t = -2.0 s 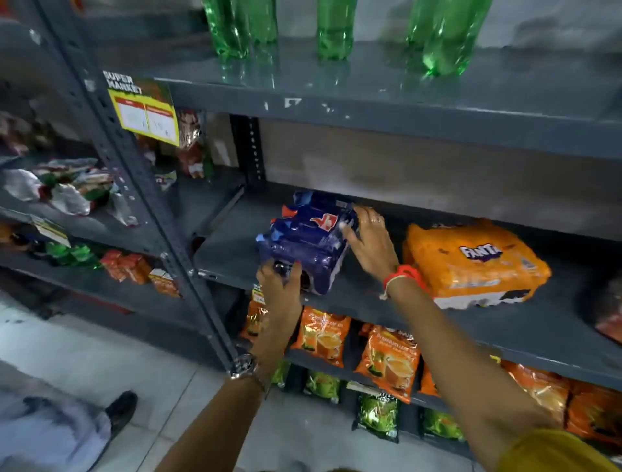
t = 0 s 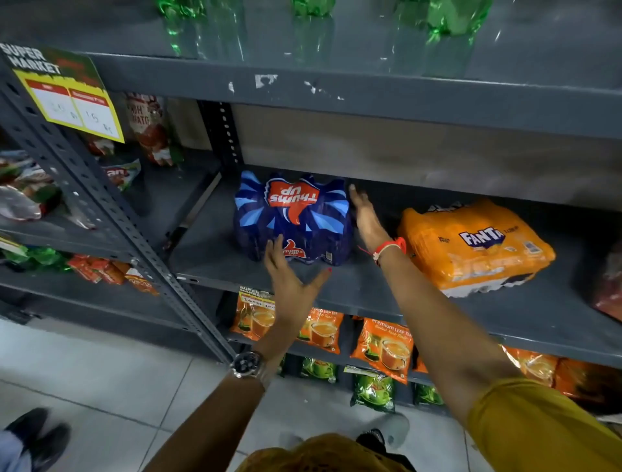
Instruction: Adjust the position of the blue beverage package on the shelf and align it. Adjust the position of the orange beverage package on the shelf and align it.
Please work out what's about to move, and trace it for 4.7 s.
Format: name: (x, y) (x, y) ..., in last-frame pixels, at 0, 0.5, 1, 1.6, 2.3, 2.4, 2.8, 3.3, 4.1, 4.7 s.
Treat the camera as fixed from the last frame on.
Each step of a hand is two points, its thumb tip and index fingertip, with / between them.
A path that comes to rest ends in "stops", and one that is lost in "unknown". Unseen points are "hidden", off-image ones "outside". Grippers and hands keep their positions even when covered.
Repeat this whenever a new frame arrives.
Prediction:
blue Thums Up bottle pack: (294, 218) (301, 213) (284, 214) (272, 224) (270, 228) (270, 226) (261, 231) (256, 231) (225, 230) (225, 230)
left hand: (329, 270)/(284, 236) (283, 268)/(276, 223) (236, 240)/(236, 234) (210, 209)/(215, 210) (203, 216)/(202, 214) (205, 219)/(202, 217) (200, 220)/(199, 220) (201, 232)/(200, 230) (457, 243)/(427, 236) (436, 257)/(411, 225)
right hand: (354, 191)/(352, 194) (337, 232)/(332, 240) (336, 201)/(346, 197) (324, 229)/(327, 245) (301, 252)/(319, 250) (304, 249)/(320, 247) (300, 259)/(322, 258) (356, 244)/(367, 230) (511, 239)/(520, 238) (568, 228)/(554, 231)

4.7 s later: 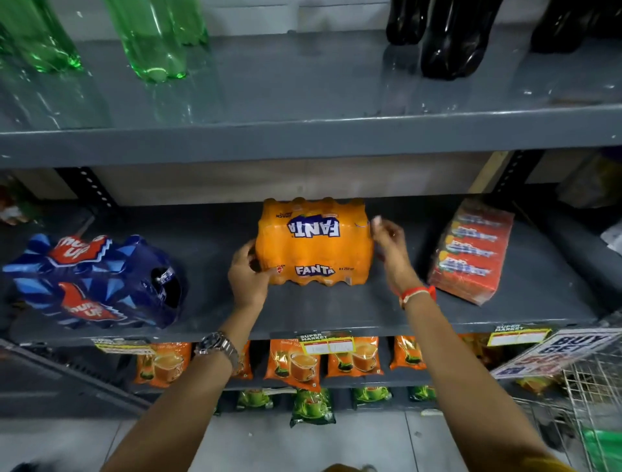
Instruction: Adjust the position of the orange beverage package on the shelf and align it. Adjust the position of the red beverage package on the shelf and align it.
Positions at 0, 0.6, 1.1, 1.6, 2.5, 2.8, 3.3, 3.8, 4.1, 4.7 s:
orange Fanta bottle pack: (314, 242) (324, 245) (310, 247) (314, 252) (321, 273) stops
red Maaza juice carton pack: (472, 251) (472, 251) (472, 251) (472, 251) (472, 251) (472, 251) (449, 249) (445, 252) (452, 256) (463, 250)
left hand: (280, 267)/(255, 242) (346, 288)/(304, 231) (246, 272)/(249, 266) (267, 250)/(263, 250) (266, 279)/(259, 273) (279, 298)/(282, 291) (462, 263)/(427, 266) (457, 258)/(446, 262) (454, 266)/(448, 261) (448, 266)/(423, 245)
right hand: (371, 221)/(377, 223) (372, 248)/(366, 250) (362, 231)/(360, 228) (366, 237)/(364, 239) (382, 276)/(382, 271) (432, 265)/(431, 251) (505, 222)/(488, 217) (509, 226)/(513, 234) (521, 241)/(527, 242) (572, 237)/(563, 234)

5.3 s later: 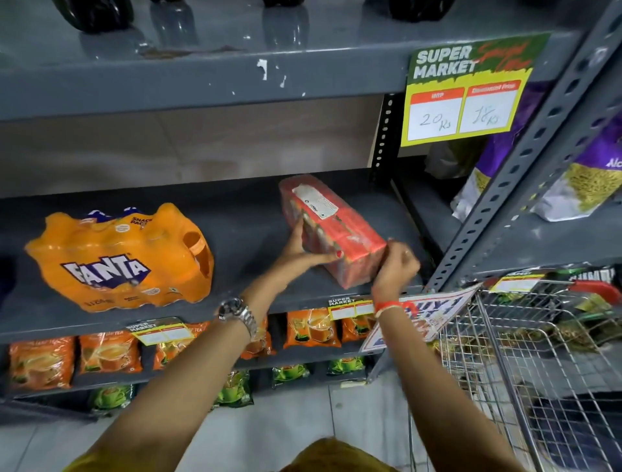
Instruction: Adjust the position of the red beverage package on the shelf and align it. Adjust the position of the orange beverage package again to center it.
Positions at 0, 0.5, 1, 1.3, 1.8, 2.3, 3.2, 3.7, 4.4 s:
red Maaza juice carton pack: (331, 230) (318, 235) (325, 234) (337, 244) (345, 255) (345, 257) (338, 259) stops
left hand: (341, 255)/(307, 217) (269, 258)/(258, 253) (278, 253)/(274, 239) (277, 255)/(283, 247) (283, 264)/(290, 257) (281, 268)/(281, 255) (29, 277)/(59, 266) (47, 282)/(69, 268) (36, 287)/(58, 270)
right hand: (384, 240)/(386, 251) (369, 224)/(364, 218) (368, 206)/(381, 208) (390, 231)/(400, 229) (400, 244)/(410, 243) (405, 244)/(411, 240) (176, 263)/(194, 257) (160, 257)/(188, 251) (159, 257)/(181, 249)

